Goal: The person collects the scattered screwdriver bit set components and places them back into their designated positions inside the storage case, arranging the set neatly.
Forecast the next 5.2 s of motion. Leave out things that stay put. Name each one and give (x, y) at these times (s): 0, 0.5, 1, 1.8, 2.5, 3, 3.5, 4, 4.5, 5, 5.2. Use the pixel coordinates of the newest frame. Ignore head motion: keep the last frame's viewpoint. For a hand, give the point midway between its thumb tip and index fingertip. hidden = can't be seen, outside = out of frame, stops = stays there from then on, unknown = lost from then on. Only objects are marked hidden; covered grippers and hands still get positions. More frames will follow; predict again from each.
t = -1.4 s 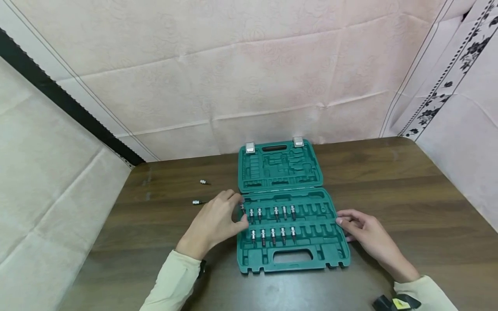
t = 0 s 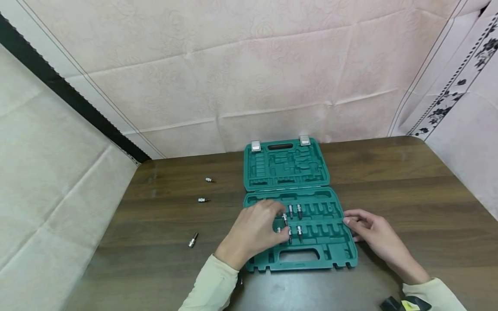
chrome socket bit with black tip: (286, 219) (299, 227) (308, 231) stops
left hand: (285, 220) (300, 229) (308, 232) (312, 236) (293, 224) (247, 202) (212, 195) (202, 198) (203, 205) stops

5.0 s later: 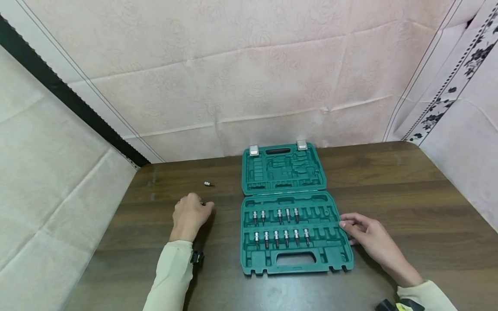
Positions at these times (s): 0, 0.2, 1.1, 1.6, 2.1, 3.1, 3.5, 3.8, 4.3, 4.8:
chrome socket bit with black tip: (202, 203) (203, 201) (223, 196) (236, 195) (255, 199) (280, 205) (289, 210) (297, 211) (305, 212) (306, 213)
left hand: (204, 209) (203, 207) (224, 197) (236, 198) (255, 200) (280, 206) (291, 209) (297, 214) (303, 219) (306, 218)

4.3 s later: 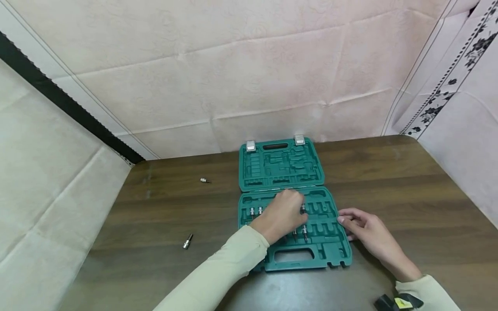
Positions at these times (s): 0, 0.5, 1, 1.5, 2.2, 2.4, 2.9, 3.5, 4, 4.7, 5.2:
short chrome socket bit: (205, 181) (205, 181) (205, 181) (205, 181) (205, 181) (203, 180) (203, 179) (208, 178) (217, 179) (236, 187) (246, 189)
left hand: (301, 215) (304, 214) (286, 194) (245, 183) (206, 179) (206, 185) (206, 183) (208, 178) (215, 178) (233, 185) (245, 192)

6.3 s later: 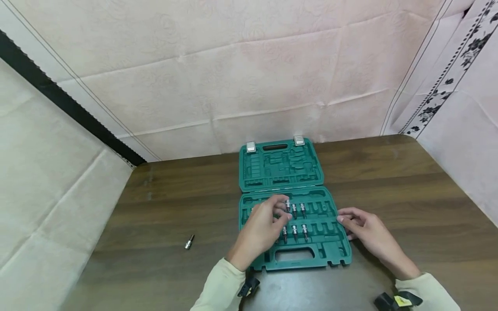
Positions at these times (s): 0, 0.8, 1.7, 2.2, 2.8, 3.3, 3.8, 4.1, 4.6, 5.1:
short chrome socket bit: (288, 206) (320, 237) (320, 237) (320, 237) (320, 237) (322, 238) (326, 228) (326, 229) (324, 224) (327, 230)
left hand: (289, 208) (303, 222) (315, 240) (318, 242) (325, 229) (326, 238) (324, 224) (325, 224) (320, 220) (324, 224)

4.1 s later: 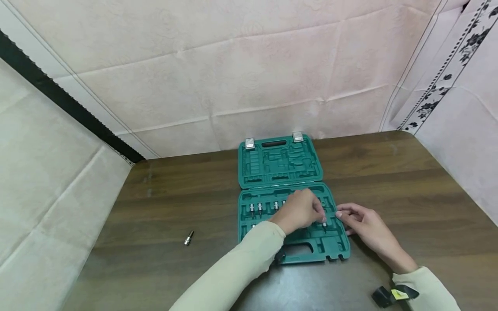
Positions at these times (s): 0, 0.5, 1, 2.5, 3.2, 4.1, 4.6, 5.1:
long chrome socket bit with black tip: (188, 238) (188, 238) (188, 238) (188, 238) (188, 238) (188, 238) (195, 240) (201, 242)
left hand: (324, 220) (319, 216) (323, 220) (301, 209) (236, 214) (192, 242) (196, 245) (203, 247)

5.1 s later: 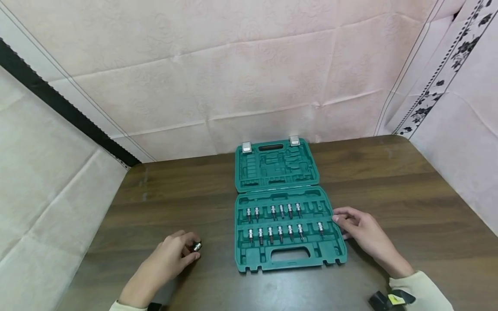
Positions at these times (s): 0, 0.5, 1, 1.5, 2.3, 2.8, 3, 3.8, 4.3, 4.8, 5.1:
long chrome socket bit with black tip: (198, 246) (211, 256) (226, 242) (244, 227) (265, 212) (279, 205) (286, 203) (309, 206) hidden hidden hidden
left hand: (199, 251) (209, 260) (223, 248) (243, 231) (265, 215) (278, 207) (285, 206) (308, 209) (314, 215) (315, 214) (315, 208)

